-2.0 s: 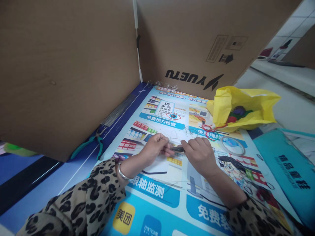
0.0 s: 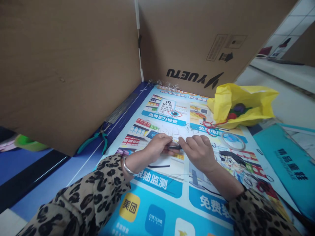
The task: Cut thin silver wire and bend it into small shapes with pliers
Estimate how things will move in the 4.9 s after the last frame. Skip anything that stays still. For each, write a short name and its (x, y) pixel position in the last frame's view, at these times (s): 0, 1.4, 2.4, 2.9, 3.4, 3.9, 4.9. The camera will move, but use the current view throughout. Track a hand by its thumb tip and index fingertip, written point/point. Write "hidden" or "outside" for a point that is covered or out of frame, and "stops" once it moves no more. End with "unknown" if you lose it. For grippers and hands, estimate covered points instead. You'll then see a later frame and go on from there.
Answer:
small dark needle-nose pliers: (177, 147) (185, 142) (190, 136) (192, 131) (189, 134) (193, 134) (192, 133)
thin silver wire piece: (170, 145) (171, 137) (180, 139) (177, 136) (178, 136) (182, 136) (182, 139)
left hand: (176, 138)/(171, 142) (171, 133)/(171, 137) (178, 138)/(178, 140) (173, 129)/(171, 129) (177, 131)/(174, 134) (180, 131)/(176, 134) (183, 136)/(179, 139)
right hand: (185, 144)/(179, 140) (187, 143)/(183, 143) (183, 140)/(183, 142) (189, 132)/(190, 136) (187, 134)/(186, 136) (191, 134)/(188, 131) (188, 134)/(187, 134)

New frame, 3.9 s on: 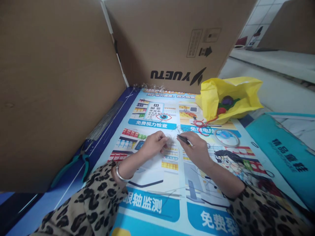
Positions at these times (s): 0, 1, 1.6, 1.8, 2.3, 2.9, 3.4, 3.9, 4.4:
small dark needle-nose pliers: (183, 139) (183, 138) (184, 138) (181, 141) stops
left hand: (169, 138)/(165, 142) (172, 144)/(169, 148) (169, 141)/(167, 145) (168, 140)/(167, 144) (169, 141)/(168, 145) stops

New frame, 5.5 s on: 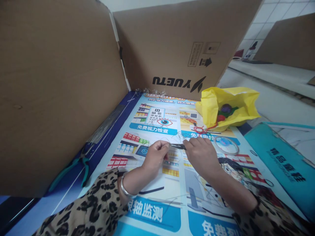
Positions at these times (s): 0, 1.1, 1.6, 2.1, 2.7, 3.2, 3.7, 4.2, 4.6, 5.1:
small dark needle-nose pliers: (181, 146) (183, 149) (182, 148) (182, 149) (183, 149) (184, 152) (184, 151) (188, 146) (176, 154) (182, 152)
thin silver wire piece: (170, 147) (172, 150) (171, 150) (171, 150) (172, 151) (174, 154) (174, 155) (170, 150) (166, 153) (168, 153)
left hand: (170, 145)/(169, 148) (173, 149)/(172, 153) (172, 149)/(171, 152) (172, 149)/(171, 151) (172, 150)/(171, 152) (174, 153)/(172, 155) (175, 153)/(172, 156) (170, 146)/(169, 149) (165, 142)/(166, 145) (166, 144)/(167, 146)
right hand: (187, 147)/(185, 144) (191, 149)/(189, 150) (191, 148)/(189, 148) (192, 150)/(189, 148) (192, 151)/(190, 152) (193, 151)/(191, 153) (192, 150)/(187, 150) (188, 147)/(188, 150) (168, 161)/(178, 157) (174, 158)/(181, 155)

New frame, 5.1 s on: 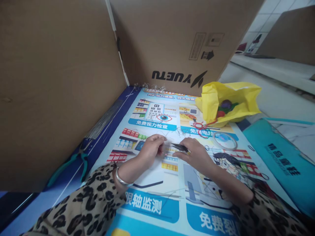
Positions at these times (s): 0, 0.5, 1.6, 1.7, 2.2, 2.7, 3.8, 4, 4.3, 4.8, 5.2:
small dark needle-nose pliers: (182, 147) (186, 141) (186, 140) (186, 140) (186, 140) (185, 141) (184, 142) (183, 144) (184, 143) (182, 146) (181, 148)
thin silver wire piece: (167, 148) (174, 150) (173, 148) (173, 148) (172, 148) (173, 149) (173, 150) (172, 151) (172, 150) (172, 152) (171, 152)
left hand: (165, 139)/(166, 141) (172, 147)/(169, 149) (172, 145)/(169, 149) (172, 145)/(169, 149) (168, 137)/(169, 139) (173, 143)/(172, 145) (172, 145)/(171, 147) (172, 145)/(170, 147) (173, 150)/(174, 145) (174, 147)/(170, 148) (172, 144)/(167, 145)
right hand: (173, 154)/(181, 151) (179, 148)/(184, 148) (179, 149)/(180, 148) (179, 149)/(180, 147) (180, 150)/(179, 145) (179, 150)/(178, 145) (179, 150)/(179, 150) (179, 151)/(177, 151) (180, 149)/(178, 149) (178, 150)/(180, 155) (178, 153)/(185, 159)

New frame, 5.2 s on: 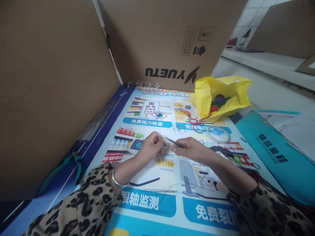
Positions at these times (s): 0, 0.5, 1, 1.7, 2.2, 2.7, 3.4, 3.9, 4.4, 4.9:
left hand: (167, 140)/(162, 142) (165, 142)/(167, 142) (163, 138)/(162, 142) (165, 136)/(163, 141) (165, 137)/(163, 140) (166, 138)/(162, 143) (165, 144)/(162, 148) (161, 144)/(163, 146) (162, 146)/(163, 147) (162, 147)/(162, 149)
right hand: (173, 149)/(181, 155) (173, 148)/(182, 153) (172, 146)/(175, 149) (172, 145)/(177, 150) (175, 145)/(182, 147) (173, 145)/(182, 146) (170, 147)/(179, 147) stops

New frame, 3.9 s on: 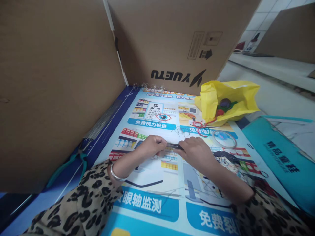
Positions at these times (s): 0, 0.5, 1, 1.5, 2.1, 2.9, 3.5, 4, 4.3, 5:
small dark needle-nose pliers: (176, 146) (177, 147) (177, 150) (177, 152) (175, 157) (177, 148) (176, 149) (179, 148) (182, 144) (171, 152)
thin silver wire piece: (167, 150) (167, 153) (166, 152) (165, 156) (164, 164) (167, 150) (167, 150) (167, 150) (167, 149) (164, 150)
left hand: (165, 146)/(167, 149) (166, 148)/(167, 149) (166, 149)/(166, 152) (167, 153)/(167, 156) (164, 159)/(167, 162) (165, 148)/(166, 151) (166, 148)/(166, 151) (164, 143)/(161, 143) (160, 137)/(161, 135) (161, 143)/(162, 143)
right hand: (175, 150)/(183, 149) (176, 151)/(183, 149) (175, 153)/(183, 151) (176, 156)/(183, 154) (175, 161)/(182, 156) (177, 152)/(183, 150) (177, 153)/(183, 152) (179, 151)/(185, 151) (181, 146)/(187, 146) (173, 153)/(166, 145)

